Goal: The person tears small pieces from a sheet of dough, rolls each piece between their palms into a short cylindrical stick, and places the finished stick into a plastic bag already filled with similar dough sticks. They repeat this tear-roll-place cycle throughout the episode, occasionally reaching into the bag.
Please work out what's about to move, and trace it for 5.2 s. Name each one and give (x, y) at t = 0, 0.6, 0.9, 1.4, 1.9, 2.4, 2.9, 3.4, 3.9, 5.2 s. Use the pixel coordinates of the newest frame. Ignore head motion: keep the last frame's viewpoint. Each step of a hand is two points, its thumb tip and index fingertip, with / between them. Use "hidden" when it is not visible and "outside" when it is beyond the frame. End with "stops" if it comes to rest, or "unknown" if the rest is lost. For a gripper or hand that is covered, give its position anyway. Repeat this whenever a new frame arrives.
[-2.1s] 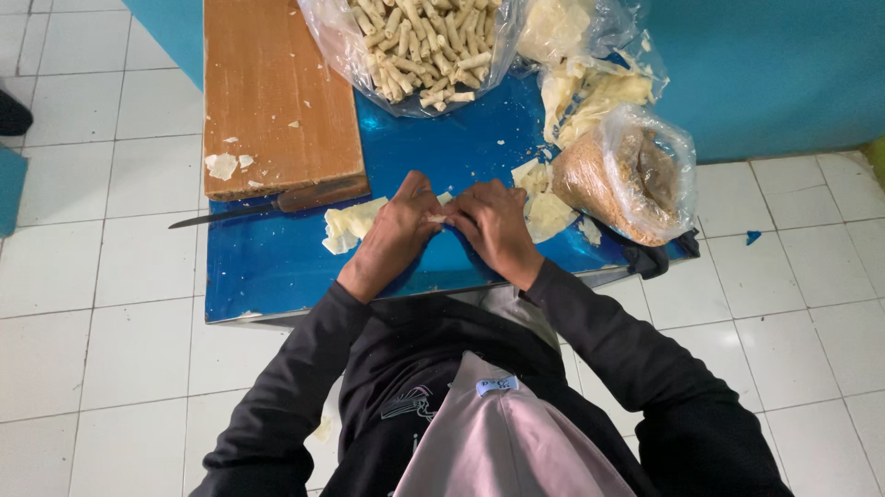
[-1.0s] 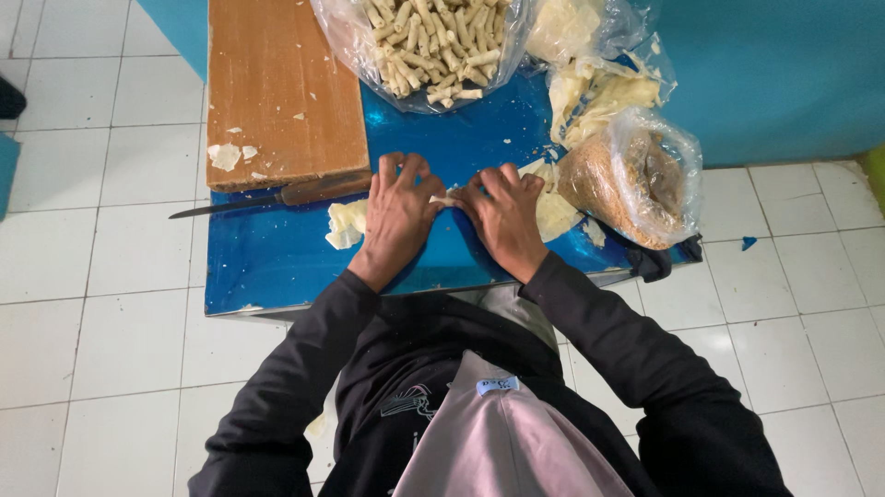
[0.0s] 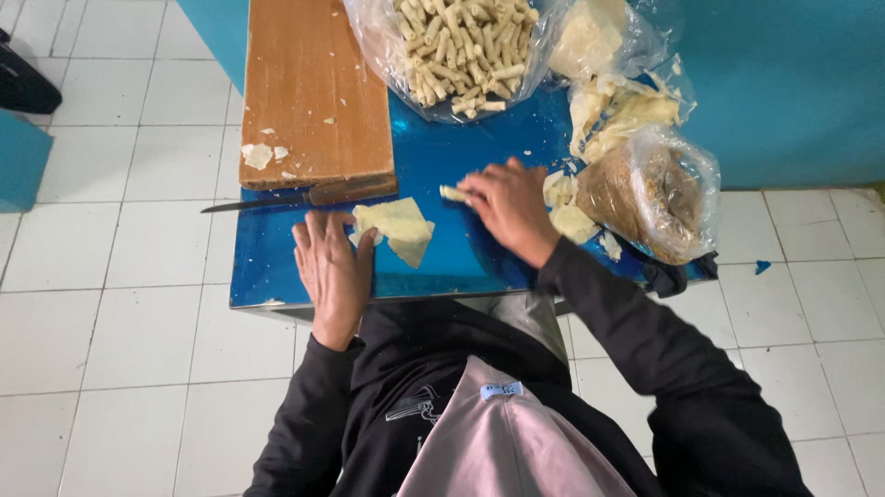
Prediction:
layered pale dough sheet: (396, 228) (403, 221) (412, 224) (409, 224) (407, 228) (413, 226) (405, 223) (383, 233) (358, 228) (358, 228)
thin translucent dough wrapper: hidden hidden hidden hidden hidden hidden (451, 191) (460, 188) (461, 212) (458, 212)
left hand: (374, 237)/(351, 220) (385, 217)/(377, 220) (398, 208)/(386, 205) (399, 217)/(381, 196) (394, 223)/(385, 200) (405, 214)/(397, 215) (366, 236)/(369, 216) (351, 243)/(336, 205) (438, 213)/(431, 190) (436, 219)/(431, 188)
right hand: (468, 199)/(465, 192) (398, 227)/(410, 208) (417, 209)/(410, 208) (428, 202)/(424, 208) (438, 196)/(434, 201) (419, 213)/(422, 201) (478, 183)/(470, 177) (479, 195)/(474, 180) (470, 208)/(455, 185) (497, 216)/(462, 193)

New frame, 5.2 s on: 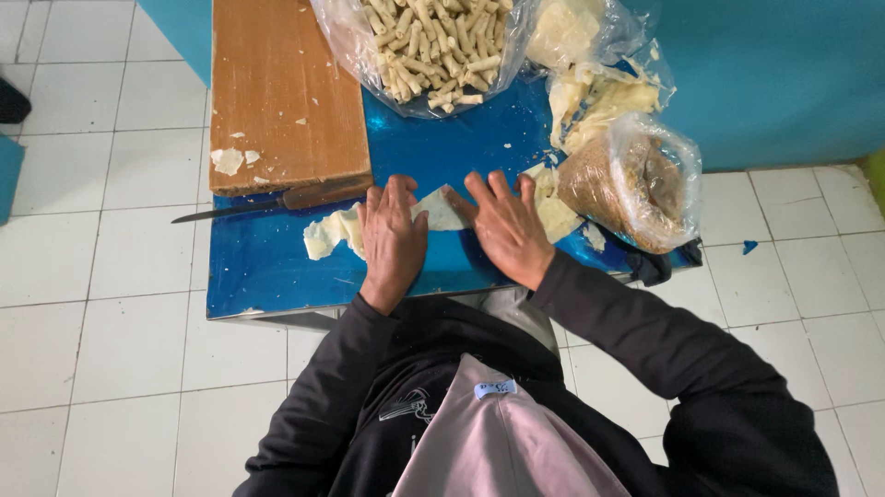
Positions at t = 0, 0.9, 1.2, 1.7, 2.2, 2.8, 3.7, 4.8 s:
left hand: (420, 218)/(413, 186) (414, 215)/(408, 187) (410, 213)/(407, 181) (413, 213)/(409, 175) (429, 210)/(422, 171) (440, 232)/(436, 191) (438, 209)/(446, 205) (440, 208)/(440, 198)
right hand: (481, 212)/(445, 189) (688, 179)/(651, 173) (659, 209)/(649, 214) (651, 146)/(618, 158) (481, 219)/(443, 212) (499, 238)/(485, 228) (454, 213)/(454, 209) (450, 207)/(451, 197)

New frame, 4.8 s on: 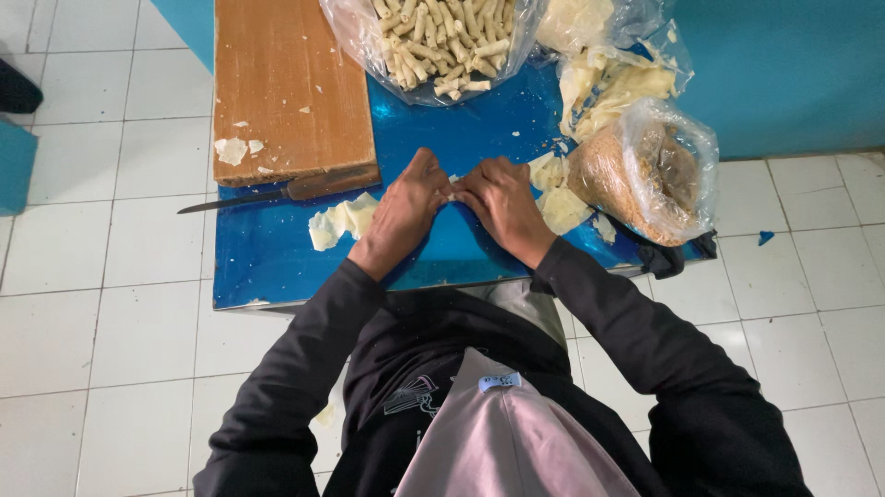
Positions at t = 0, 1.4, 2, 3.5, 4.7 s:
layered pale dough sheet: (343, 221) (381, 225) (368, 231) (372, 241) (372, 241)
thin translucent dough wrapper: (452, 188) (443, 167) hidden hidden hidden
pale patched dough wrapper: hidden hidden hidden (354, 207) (457, 192)
left hand: (446, 198)/(446, 189) (368, 225)/(363, 209) (361, 238)/(348, 214) (294, 199)/(310, 194) (357, 194)/(366, 190)
right hand: (457, 197)/(457, 187) (453, 170)/(445, 161) (381, 215)/(376, 205) (361, 191)/(365, 200) (471, 207)/(456, 191)

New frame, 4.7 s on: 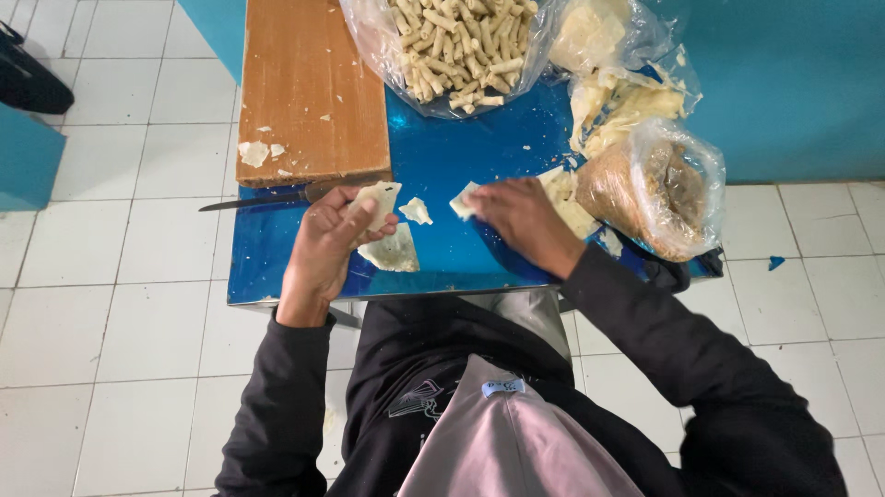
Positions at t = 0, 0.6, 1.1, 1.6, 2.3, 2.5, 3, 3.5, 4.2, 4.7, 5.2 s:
pale patched dough wrapper: (466, 202) (468, 215) (477, 216) stops
left hand: (369, 199)/(378, 195) (463, 199)/(471, 199) (461, 219)/(453, 205) (462, 208)/(451, 186) (449, 236)/(459, 213) (474, 251)/(476, 220) (482, 265)/(478, 227) (483, 264)/(480, 225) (486, 265)/(480, 229) (485, 266)/(479, 228) (477, 254)/(473, 222)
right hand: (479, 216)/(465, 200) (479, 219)/(477, 181) (499, 217)/(499, 188) (494, 212)/(492, 184) (497, 217)/(496, 179) (495, 221)/(493, 179) (603, 127)/(594, 128) (613, 127)/(585, 137) (515, 201)/(479, 183) (523, 221)/(481, 197) (687, 191)/(669, 194)

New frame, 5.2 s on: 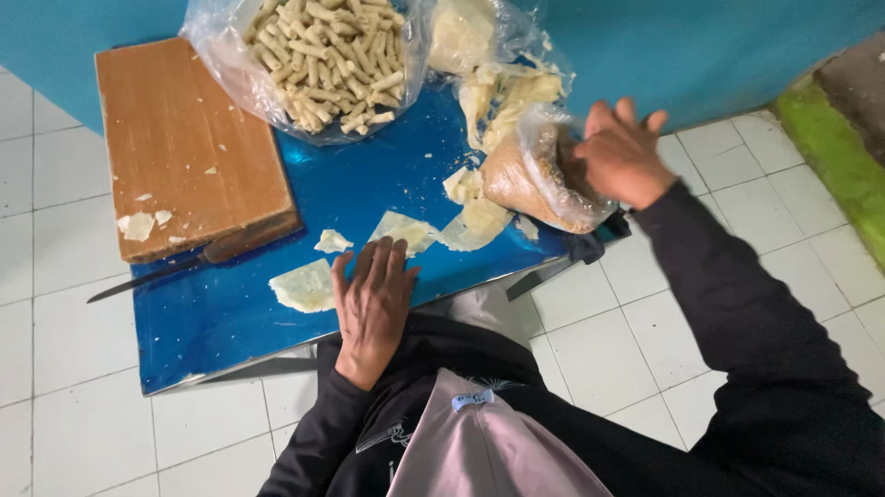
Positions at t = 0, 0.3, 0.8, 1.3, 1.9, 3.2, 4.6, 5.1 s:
left hand: (414, 270)/(401, 240) (400, 269)/(390, 239) (383, 257)/(357, 246) (388, 252)/(377, 240) (391, 251)/(378, 225) (388, 249)/(378, 227) (389, 246)/(376, 223) (410, 259)/(389, 225)
right hand: (593, 162)/(579, 168) (597, 182)/(577, 190) (603, 144)/(576, 162) (439, 191)/(413, 213) (462, 224)/(413, 229) (474, 256)/(436, 228) (443, 209)/(444, 207) (465, 248)/(427, 232)

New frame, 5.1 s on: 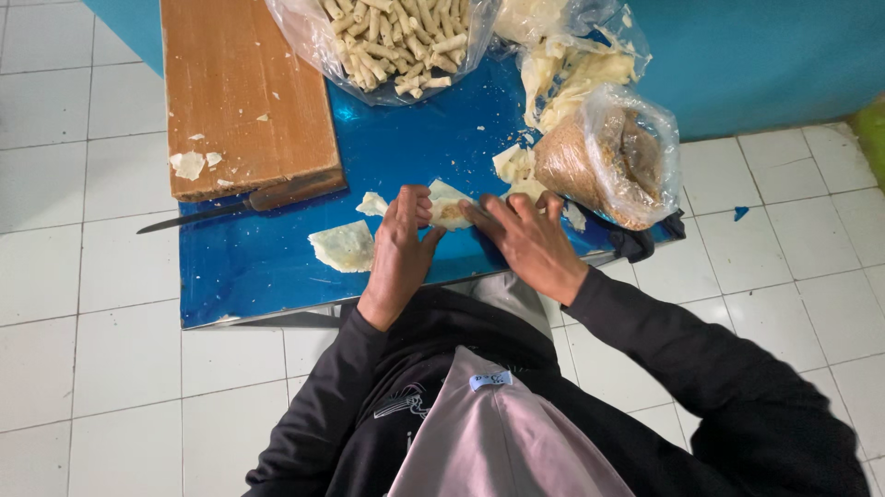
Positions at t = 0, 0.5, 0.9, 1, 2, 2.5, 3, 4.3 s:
pale patched dough wrapper: (449, 207) (452, 204) (451, 207) (450, 208) (445, 202) (445, 202) (448, 199) (429, 192)
left hand: (443, 233)/(428, 195) (444, 231)/(432, 194) (448, 234)/(437, 196) (449, 235)/(438, 197) (435, 198)/(437, 198) (438, 209)/(437, 203) (433, 202)/(435, 198) (389, 201)/(388, 179)
right hand: (500, 229)/(464, 208) (473, 209)/(479, 200) (475, 211)/(460, 201) (482, 216)/(466, 201) (459, 214)/(456, 206) (453, 215)/(460, 208) (454, 210)/(454, 193) (444, 192)/(442, 184)

